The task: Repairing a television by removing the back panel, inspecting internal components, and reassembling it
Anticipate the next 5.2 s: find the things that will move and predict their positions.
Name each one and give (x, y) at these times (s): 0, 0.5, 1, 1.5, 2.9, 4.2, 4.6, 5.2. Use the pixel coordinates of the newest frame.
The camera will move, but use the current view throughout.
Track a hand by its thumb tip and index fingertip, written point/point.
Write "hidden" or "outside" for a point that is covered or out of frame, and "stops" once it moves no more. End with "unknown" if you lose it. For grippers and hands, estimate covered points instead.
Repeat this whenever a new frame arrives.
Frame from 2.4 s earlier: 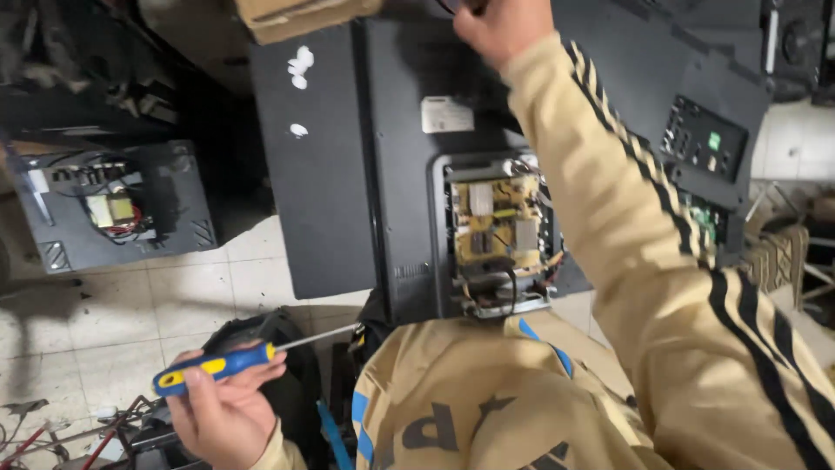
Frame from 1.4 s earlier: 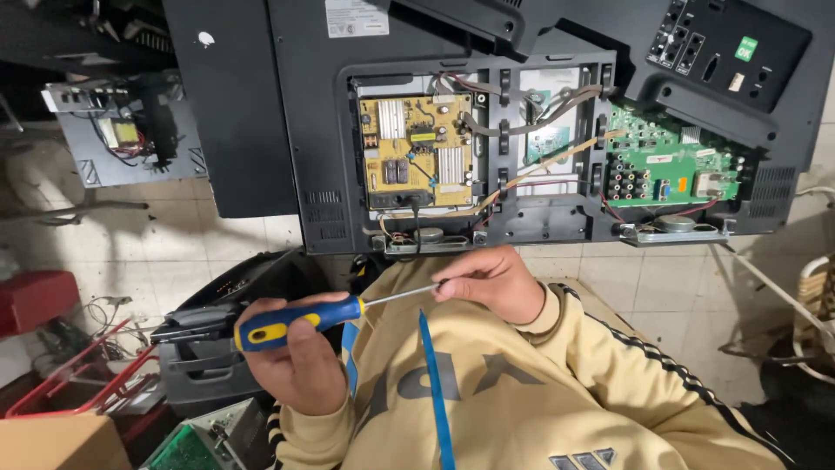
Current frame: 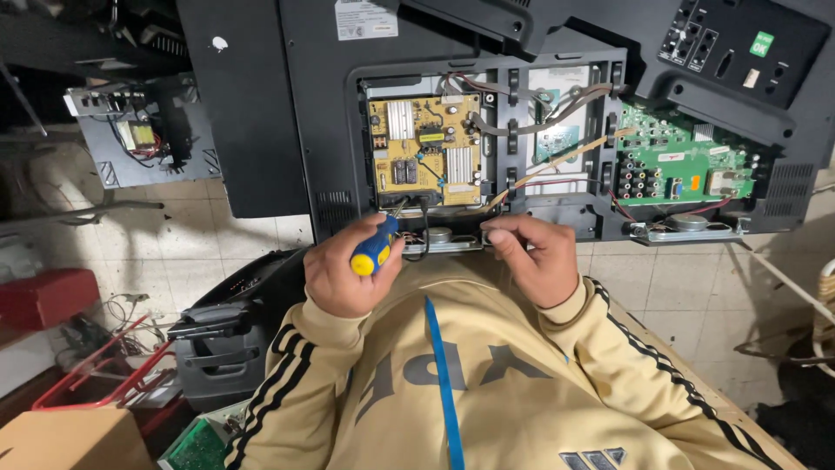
blue and yellow screwdriver: (374, 247) (388, 235) (393, 232) (405, 232) (390, 231) (395, 236) (400, 225) (400, 229)
left hand: (403, 239)/(373, 228) (412, 228)/(388, 213) (423, 253)/(392, 202) (410, 260)/(400, 220) (422, 256)/(385, 201) (410, 260)/(398, 213) (421, 248)/(395, 216) (431, 249)/(399, 202)
right hand: (490, 229)/(483, 228) (491, 226)/(482, 223) (397, 222)/(398, 198) (395, 239)/(384, 213) (393, 228)/(385, 205) (392, 237)/(380, 213) (396, 236)/(394, 217) (396, 233)/(387, 205)

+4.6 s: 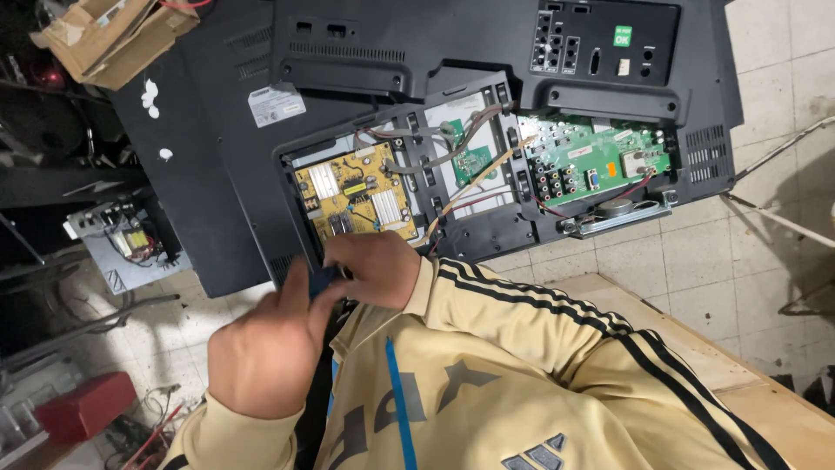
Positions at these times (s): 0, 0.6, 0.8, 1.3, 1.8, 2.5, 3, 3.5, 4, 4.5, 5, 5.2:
blue and yellow screwdriver: (324, 278) (324, 282) (308, 271) (324, 277) (323, 274) (322, 269) (315, 278) (307, 287) (181, 300) (201, 321) (231, 223) (233, 219)
left hand: (338, 296)/(307, 273) (347, 295)/(308, 260) (315, 299)/(310, 261) (325, 290)/(303, 303) (316, 302)/(317, 266) (325, 287)/(309, 267) (314, 285)/(300, 271) (311, 293)/(288, 282) (178, 319)/(144, 319) (198, 294)/(190, 290) (239, 230)/(217, 222) (243, 227)/(220, 219)
right hand: (328, 288)/(327, 270) (330, 285)/(318, 261) (326, 280)/(306, 259) (325, 284)/(319, 265) (332, 277)/(312, 264) (348, 261)/(334, 213) (452, 191)/(453, 180) (451, 194)/(449, 186) (404, 244)/(407, 239) (403, 238)/(405, 231) (405, 293)/(409, 288) (413, 309)/(415, 304)

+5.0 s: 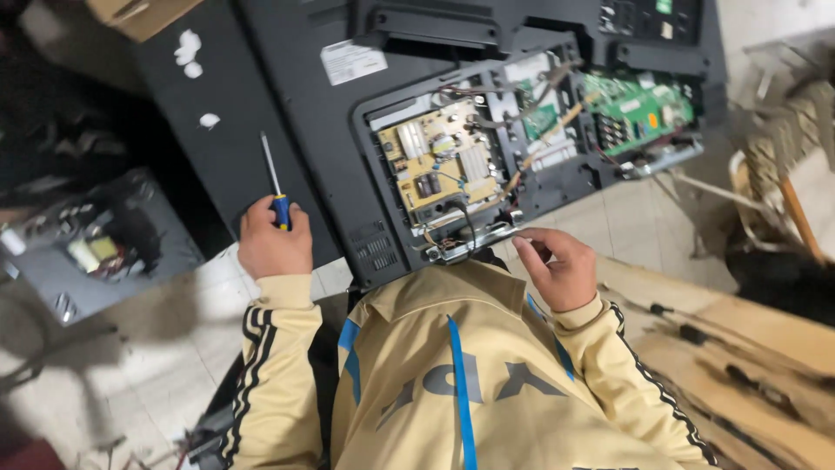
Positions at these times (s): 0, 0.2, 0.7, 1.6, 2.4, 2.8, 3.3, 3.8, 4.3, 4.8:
short black cable: (468, 232) (468, 232) (468, 232) hidden (462, 207) (463, 207) (459, 204) (457, 205) (462, 198) (244, 329)
left hand: (293, 208)/(271, 200) (301, 203)/(277, 196) (294, 208)/(267, 204) (462, 202)/(457, 237) (450, 209)/(442, 241) (450, 213)/(444, 243) (455, 208)/(449, 236) (451, 209)/(447, 239) (465, 209)/(462, 230) (246, 338)/(269, 346)
right hand: (515, 241)/(519, 235) (526, 254)/(527, 250) (545, 199)/(547, 192) (565, 168)/(561, 164) (468, 196)/(475, 199) (470, 198)/(472, 198) (466, 206)/(460, 201) (466, 205)/(463, 201) (466, 206)/(459, 199) (511, 181)/(504, 168)

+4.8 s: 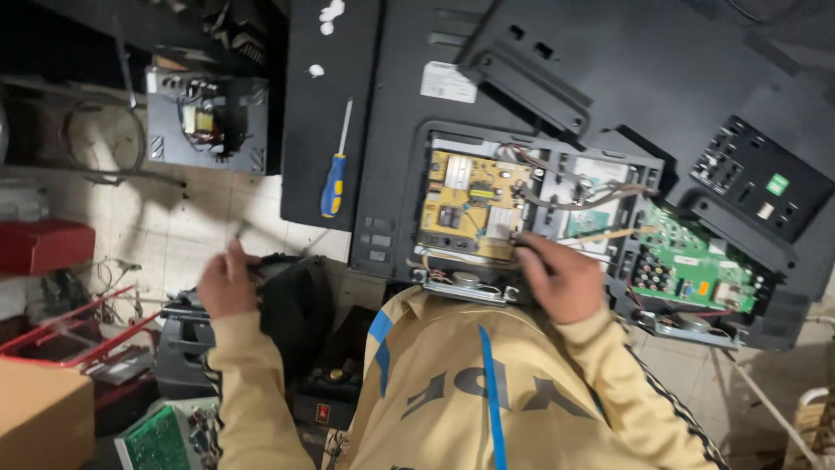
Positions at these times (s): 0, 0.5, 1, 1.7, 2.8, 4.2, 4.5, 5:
black plastic TV back cover panel: (665, 111) (665, 111) (665, 111) (659, 105) (580, 221) (571, 228) stops
short black cable: (243, 235) (233, 118) hidden hidden hidden hidden hidden hidden
left hand: (238, 243)/(253, 261) (225, 120)/(218, 115) (172, 187)/(174, 167) (392, 106)/(387, 100) (413, 210)/(407, 207) (409, 250)/(395, 232) (407, 246)/(394, 229) (411, 249)/(398, 234)
right hand: (521, 253)/(521, 238) (573, 252)/(578, 239) (621, 294)/(631, 280) outside (797, 294)/(813, 280) (767, 297)/(785, 291) (769, 295)/(785, 289) (761, 292)/(782, 285)

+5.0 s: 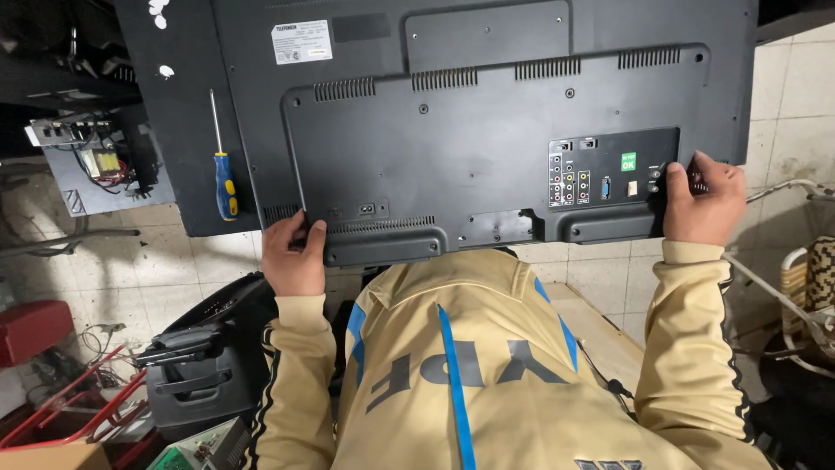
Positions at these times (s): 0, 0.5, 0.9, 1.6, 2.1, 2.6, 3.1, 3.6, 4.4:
black plastic TV back cover panel: (493, 154) (493, 152) (473, 167) (472, 162) (484, 161) (487, 166) (481, 165) (474, 161) (475, 167)
left hand: (318, 225)/(303, 213) (314, 202)/(295, 189) (319, 188)/(293, 170) (358, 122)/(312, 82) (353, 185)/(299, 162) (330, 227)/(294, 237) (325, 226)/(294, 226) (321, 224)/(294, 220) (324, 214)/(306, 225)
right hand: (678, 167)/(696, 153) (678, 162)/(697, 141) (677, 164)/(703, 140) (607, 128)/(662, 72) (672, 140)/(716, 103) (693, 166)/(712, 157) (680, 163)/(698, 154) (678, 154)/(695, 146) (683, 152)/(700, 141)

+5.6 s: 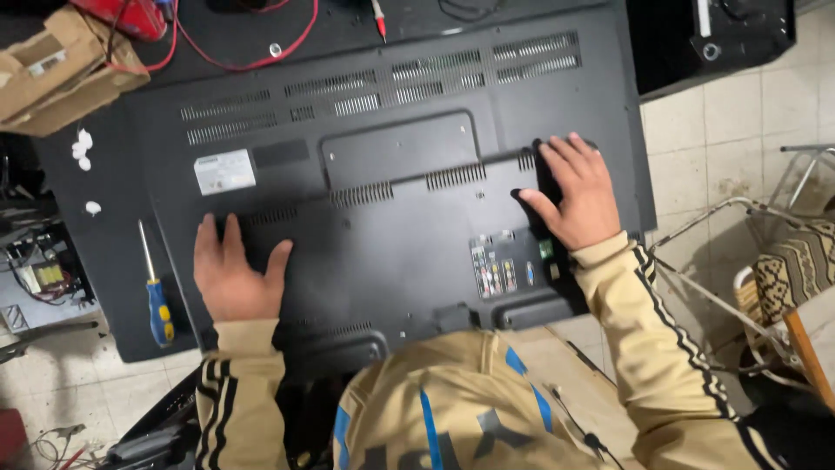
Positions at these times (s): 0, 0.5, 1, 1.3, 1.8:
black plastic TV back cover panel: (404, 268) (410, 223) (401, 207) (401, 222) (393, 252)
left hand: (283, 239)/(230, 219) (288, 206)/(262, 198) (286, 212)/(255, 200) (287, 217)/(261, 200) (259, 268)/(202, 264)
right hand: (521, 194)/(542, 149) (511, 176)/(516, 152) (510, 181)/(514, 159) (513, 183)/(517, 156) (571, 225)/(600, 198)

